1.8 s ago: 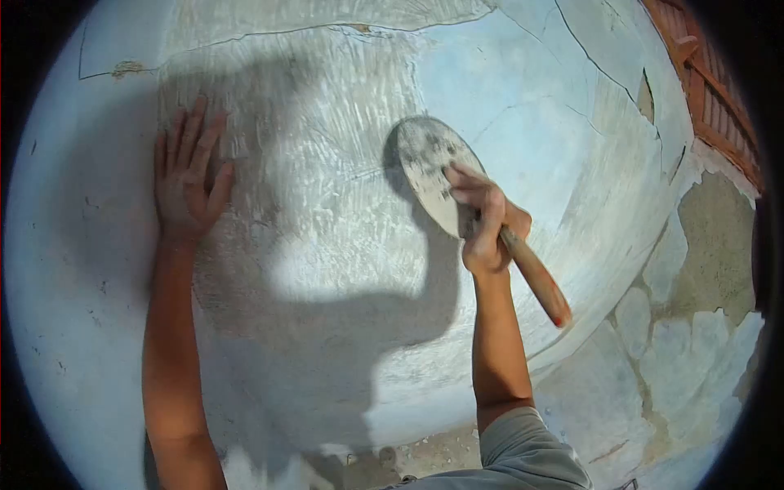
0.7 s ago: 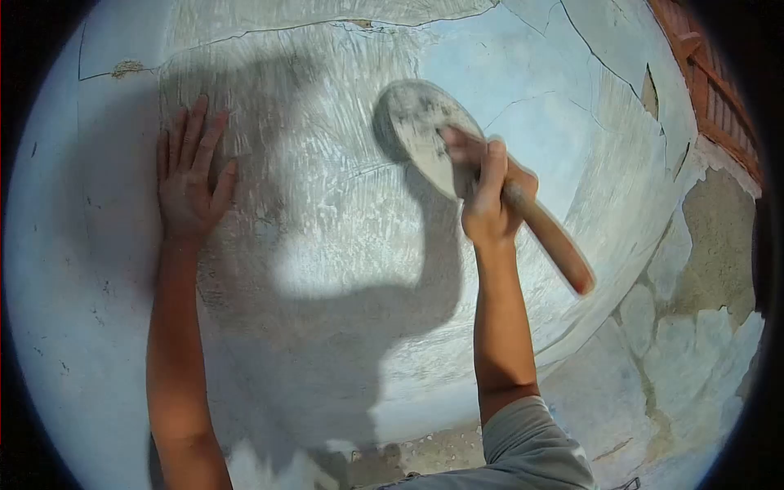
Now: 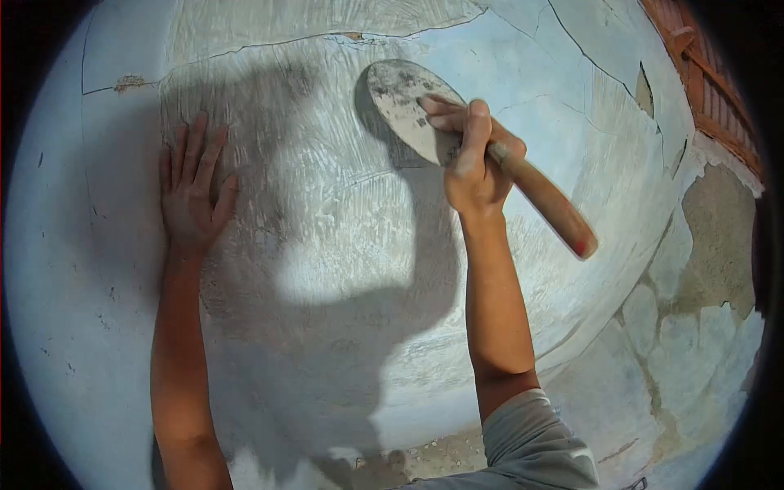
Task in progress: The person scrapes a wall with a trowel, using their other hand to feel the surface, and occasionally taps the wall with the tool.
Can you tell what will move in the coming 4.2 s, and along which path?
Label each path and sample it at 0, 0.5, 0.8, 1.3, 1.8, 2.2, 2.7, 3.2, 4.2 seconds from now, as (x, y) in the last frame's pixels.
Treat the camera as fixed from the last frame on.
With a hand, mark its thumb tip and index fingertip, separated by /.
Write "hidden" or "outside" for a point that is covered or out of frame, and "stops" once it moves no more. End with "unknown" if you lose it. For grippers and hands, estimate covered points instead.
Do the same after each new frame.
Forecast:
oval steel trowel with wooden handle: (436, 129) (435, 140) (435, 196) (417, 179) (428, 155) (411, 390) (408, 444) (403, 425) (494, 194)
left hand: (224, 172)/(223, 127) (225, 171)/(222, 128) (228, 172)/(222, 128) (233, 177)/(226, 131) (237, 195)/(220, 144) (373, 414)/(343, 359) (430, 441)/(399, 419) (432, 431)/(409, 415) (506, 197)/(501, 166)
right hand: (478, 99)/(436, 121) (475, 114)/(437, 135) (477, 187)/(440, 193) (452, 172)/(425, 175) (449, 134)/(427, 139) (421, 398)/(410, 388) (398, 454)/(391, 429) (414, 475)/(389, 466) (552, 120)/(563, 100)

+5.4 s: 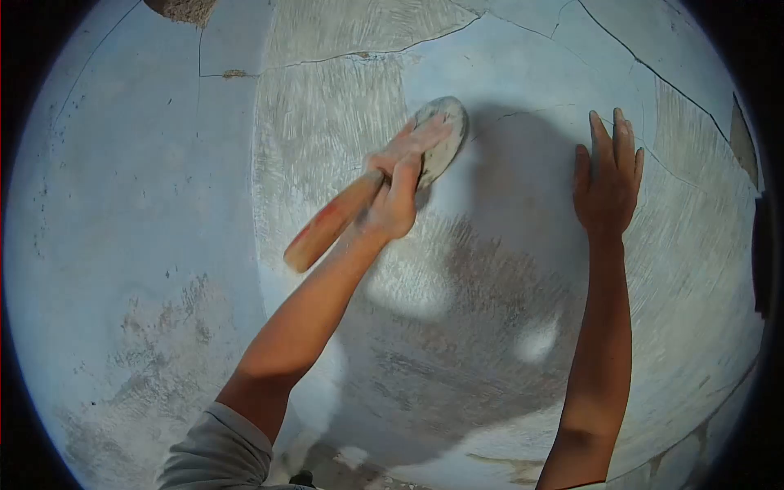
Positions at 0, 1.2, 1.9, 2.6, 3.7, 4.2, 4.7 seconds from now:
oval steel trowel with wooden handle: (416, 156) (372, 173) (368, 149) (371, 122) (376, 102) (378, 101) (357, 150)
left hand: (414, 155)/(449, 132) (367, 178)/(387, 164) (364, 149)/(381, 141) (369, 121)/(387, 123) (371, 105)/(387, 106) (373, 97)/(390, 95) (352, 152)/(371, 144)
right hand: (586, 144)/(594, 114) (587, 154)/(594, 128) (591, 156)/(594, 132) stops

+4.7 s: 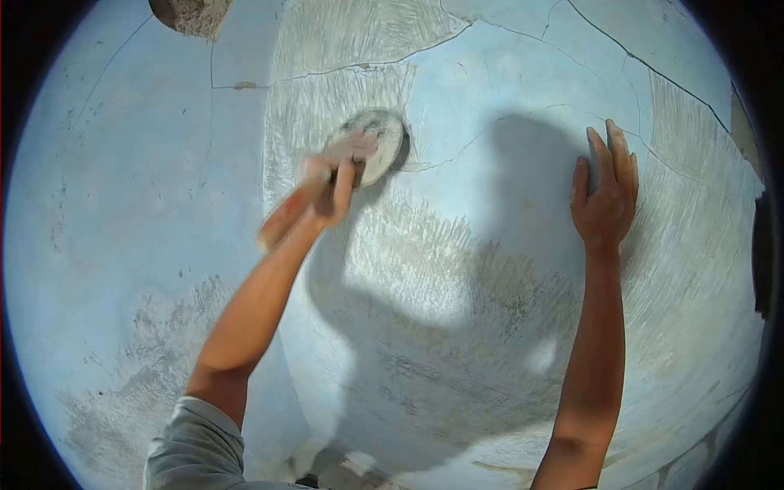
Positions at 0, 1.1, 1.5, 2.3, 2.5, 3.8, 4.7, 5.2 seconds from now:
oval steel trowel with wooden handle: (356, 157) (379, 123) (375, 126) (363, 153) (383, 135) (396, 133) (400, 99) (389, 111)
left hand: (352, 158)/(371, 150) (378, 120)/(399, 116) (369, 123)/(392, 118) (356, 146)/(385, 147) (380, 128)/(406, 122) (385, 126)/(409, 120) (393, 92)/(418, 92) (390, 101)/(407, 106)

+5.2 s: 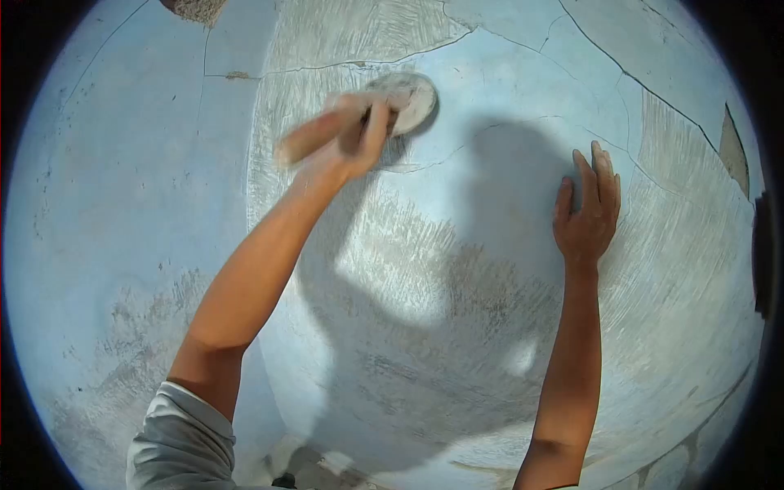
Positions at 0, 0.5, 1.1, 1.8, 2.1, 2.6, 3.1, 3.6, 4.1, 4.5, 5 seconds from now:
oval steel trowel with wooden handle: (383, 111) (382, 115) (388, 130) (389, 139) (401, 112) (388, 127) (402, 82) (386, 130) (401, 103) (410, 92) (392, 113)
left hand: (386, 101)/(401, 107) (386, 104)/(404, 107) (389, 121)/(408, 114) (387, 124)/(410, 124) (391, 108)/(413, 110) (377, 112)/(404, 112) (383, 85)/(397, 91) (376, 119)/(402, 118) (394, 96)/(403, 102) (410, 85)/(427, 87) (384, 105)/(405, 113)

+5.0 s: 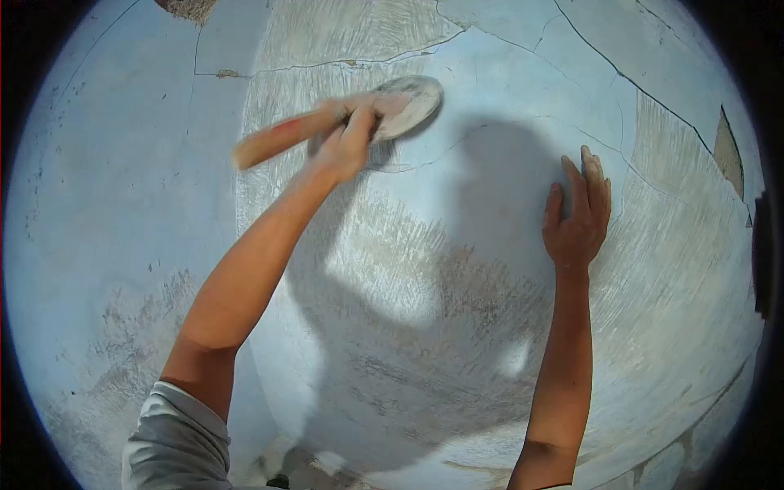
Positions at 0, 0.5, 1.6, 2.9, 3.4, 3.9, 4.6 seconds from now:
oval steel trowel with wooden handle: (382, 113) (381, 124) (391, 116) (432, 62) (396, 116) (412, 103) (396, 118)
left hand: (374, 104)/(395, 113) (376, 117)/(396, 117) (377, 115)/(400, 115) (407, 68)/(413, 83) (378, 109)/(408, 116) (398, 95)/(418, 97) (377, 113)/(405, 118)

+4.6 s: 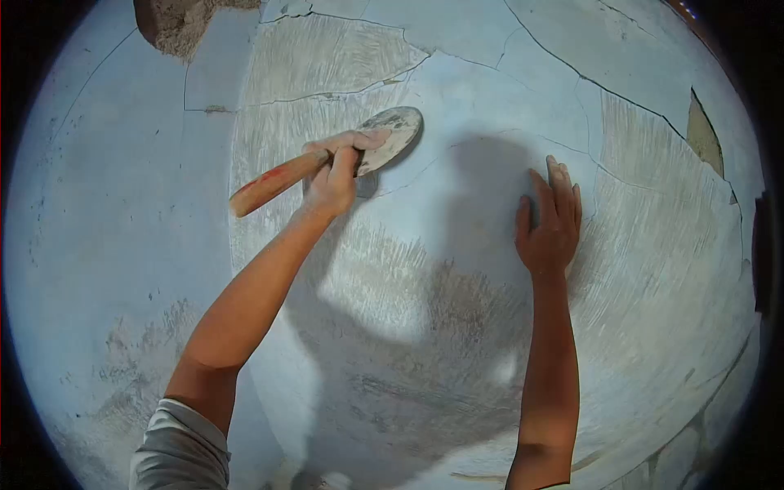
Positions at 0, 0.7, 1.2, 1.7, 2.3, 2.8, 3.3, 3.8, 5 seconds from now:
oval steel trowel with wooden handle: (369, 147) (343, 172) (337, 219) (344, 216) (348, 166) (333, 215) (346, 240) (297, 444) (305, 418)
left hand: (351, 144)/(378, 146) (329, 172)/(347, 173) (329, 219)/(344, 218) (327, 210)/(342, 212) (317, 163)/(330, 171) (305, 215)/(325, 220) (334, 243)/(349, 240) (286, 453)/(302, 434) (252, 332)/(258, 313)
right hand: (529, 198)/(533, 171) (528, 199)/(532, 174) (528, 202)/(530, 177) (529, 201)/(530, 177) (530, 201)/(530, 179) (531, 201)/(531, 178) (529, 204)/(531, 179) (288, 464)/(319, 438) (284, 429)/(323, 409)

